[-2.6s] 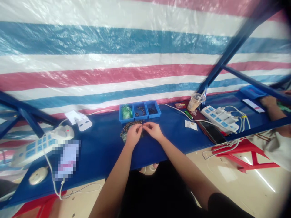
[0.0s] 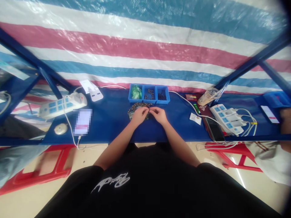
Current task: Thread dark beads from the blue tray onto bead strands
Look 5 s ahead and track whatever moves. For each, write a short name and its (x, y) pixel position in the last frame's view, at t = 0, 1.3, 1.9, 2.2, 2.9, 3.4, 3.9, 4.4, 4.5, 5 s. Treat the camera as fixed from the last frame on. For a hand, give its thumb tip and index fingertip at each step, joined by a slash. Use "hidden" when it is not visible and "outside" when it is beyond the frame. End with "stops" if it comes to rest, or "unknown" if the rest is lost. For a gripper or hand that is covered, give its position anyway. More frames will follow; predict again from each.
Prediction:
right hand: (150, 111)/(150, 109) (150, 111)/(150, 109) (152, 105)/(151, 102) (155, 114)/(152, 112) (153, 115)/(151, 115) (153, 114)/(152, 115) (153, 112)/(151, 112) stops

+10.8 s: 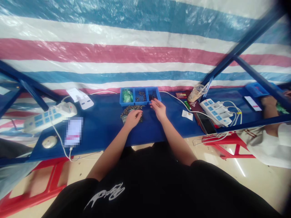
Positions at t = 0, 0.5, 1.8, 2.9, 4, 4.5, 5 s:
right hand: (152, 103)/(153, 100) (152, 109)/(151, 105) (148, 108)/(148, 106) (145, 114)/(144, 112) stops

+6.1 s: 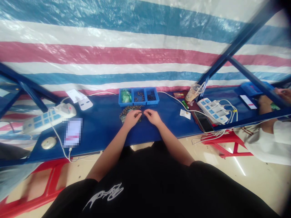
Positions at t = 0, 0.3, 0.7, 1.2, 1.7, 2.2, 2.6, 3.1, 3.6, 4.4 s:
right hand: (145, 113)/(144, 113) (144, 113)/(143, 112) (145, 113)/(144, 112) (145, 113)/(144, 113) (144, 114)/(143, 112) (144, 114)/(143, 113) (151, 101)/(151, 100) (146, 120)/(146, 117) (144, 113)/(145, 113) (142, 114)/(143, 113)

